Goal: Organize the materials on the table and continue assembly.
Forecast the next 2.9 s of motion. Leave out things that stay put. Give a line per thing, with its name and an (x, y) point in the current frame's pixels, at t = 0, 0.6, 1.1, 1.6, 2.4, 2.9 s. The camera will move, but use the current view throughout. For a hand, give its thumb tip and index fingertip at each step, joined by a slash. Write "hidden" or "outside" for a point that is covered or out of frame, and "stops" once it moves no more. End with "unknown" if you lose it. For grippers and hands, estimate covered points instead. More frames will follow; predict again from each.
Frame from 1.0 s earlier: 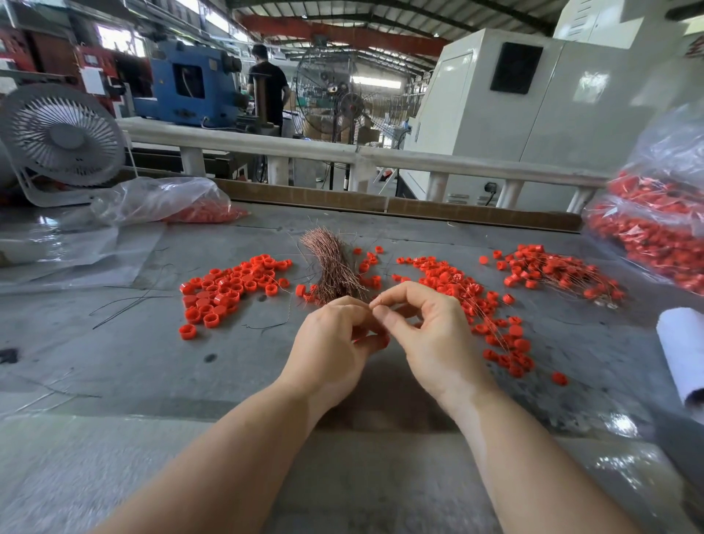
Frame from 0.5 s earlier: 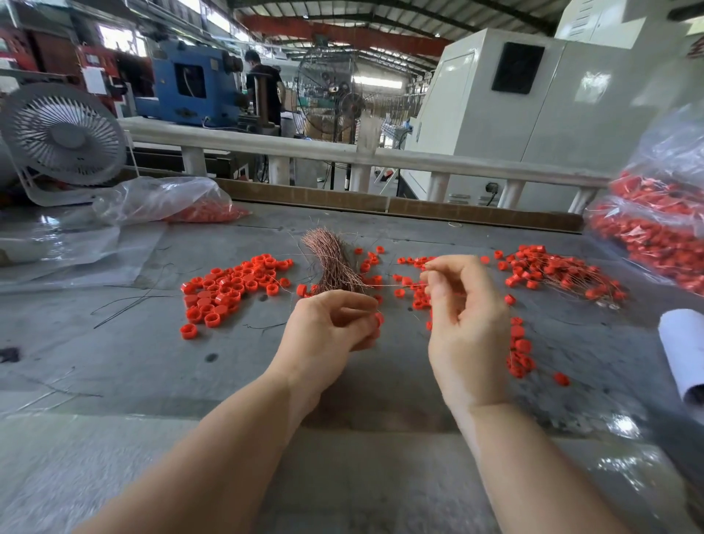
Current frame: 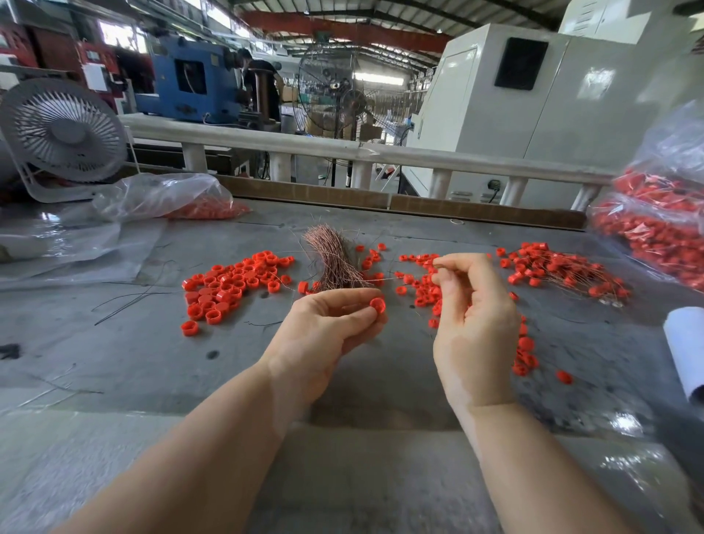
red plastic cap: (377, 305) (376, 303) (375, 301) (375, 297) (364, 314) (358, 321)
thin copper wire: (414, 276) (425, 278) (396, 276) (384, 287) (378, 306) hidden
left hand: (377, 313)/(384, 295) (375, 311)/(383, 293) (375, 311)/(380, 294) (376, 308)/(379, 290) (374, 322)/(373, 308) (366, 320)/(369, 308)
right hand: (448, 265)/(435, 265) (456, 264)/(444, 261) (426, 275)/(417, 274) (404, 286)/(394, 284) (395, 307)/(385, 304) (408, 320)/(386, 315)

